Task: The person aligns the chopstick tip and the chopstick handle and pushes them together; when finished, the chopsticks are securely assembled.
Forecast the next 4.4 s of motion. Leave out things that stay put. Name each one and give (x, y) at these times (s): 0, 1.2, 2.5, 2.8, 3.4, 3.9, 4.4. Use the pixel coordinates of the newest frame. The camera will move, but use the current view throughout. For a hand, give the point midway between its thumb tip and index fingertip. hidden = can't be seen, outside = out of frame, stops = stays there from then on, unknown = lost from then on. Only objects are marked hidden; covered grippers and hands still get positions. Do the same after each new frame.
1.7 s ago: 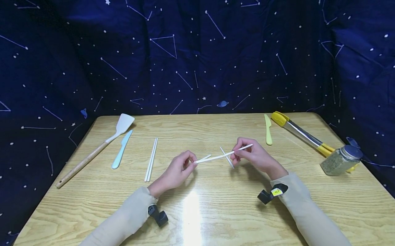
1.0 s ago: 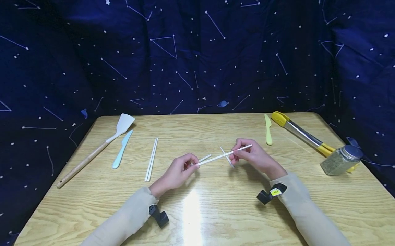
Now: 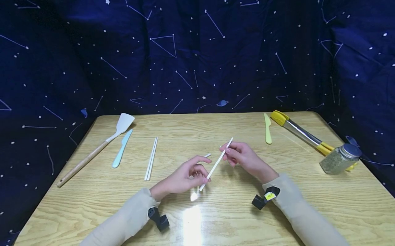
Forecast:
full-length white chopstick: (217, 164) (205, 173) (183, 166) (181, 165) (165, 160) (159, 159) (159, 159)
white chopstick tip: hidden hidden (226, 155) (225, 155) (229, 150) (244, 139) (246, 139)
left hand: (213, 171) (211, 173) (190, 168) (187, 168) (171, 163) (165, 161) (165, 161)
right hand: (227, 151) (224, 153) (231, 158) (231, 158) (235, 154) (242, 143) (244, 141)

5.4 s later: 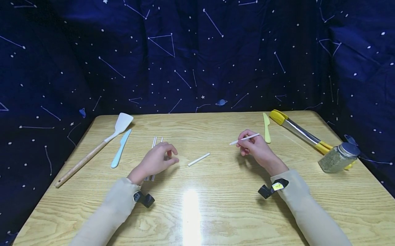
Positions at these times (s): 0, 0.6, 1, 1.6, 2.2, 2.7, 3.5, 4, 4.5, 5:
white chopstick tip: (244, 139) (243, 142) (242, 143) (241, 143) (239, 144) (237, 148) (237, 148) (237, 149) (237, 149) (240, 150)
white chopstick handle: (199, 159) (199, 159) (199, 159) (200, 161) (206, 157) (207, 157) (207, 157) (208, 158) (208, 158) (211, 161)
left hand: (182, 158) (193, 166) (195, 166) (194, 164) (198, 161) (199, 162) (199, 164) (200, 165) (200, 166) (202, 167)
right hand: (243, 141) (242, 144) (241, 145) (239, 144) (238, 146) (237, 150) (237, 151) (237, 151) (238, 151) (240, 154)

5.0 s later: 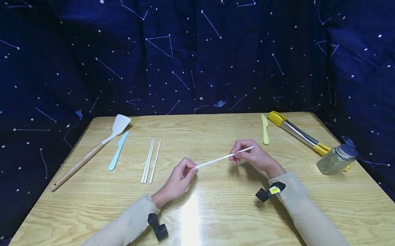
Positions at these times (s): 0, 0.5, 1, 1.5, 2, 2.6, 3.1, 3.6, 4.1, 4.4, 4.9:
white chopstick tip: (238, 152) (239, 152) (239, 147) (232, 145) (220, 159) (216, 161) (195, 148) (192, 161) (178, 154) stops
white chopstick handle: (210, 163) (212, 164) (213, 162) (214, 167) (209, 188) (207, 193) (190, 176) (180, 168) (175, 177) stops
left hand: (201, 169) (203, 173) (205, 172) (210, 173) (215, 172) (217, 180) (199, 166) (187, 165) (184, 164) stops
right hand: (238, 156) (238, 156) (237, 152) (236, 141) (223, 153) (220, 158) (224, 153) (241, 136) (257, 129) (264, 127) (264, 133)

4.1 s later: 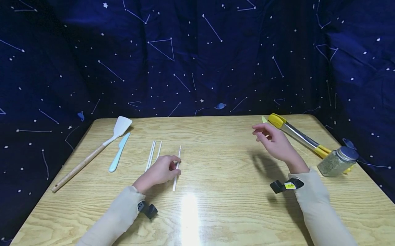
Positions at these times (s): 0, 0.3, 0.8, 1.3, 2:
white chopstick tip: (179, 156) (177, 156) (177, 156) (176, 154) (166, 153)
white chopstick handle: (175, 179) (178, 179) (176, 178) (171, 177) (161, 175)
left hand: (185, 165) (184, 166) (182, 167) (179, 165) (170, 164)
right hand: (258, 130) (265, 128) (264, 135) stops

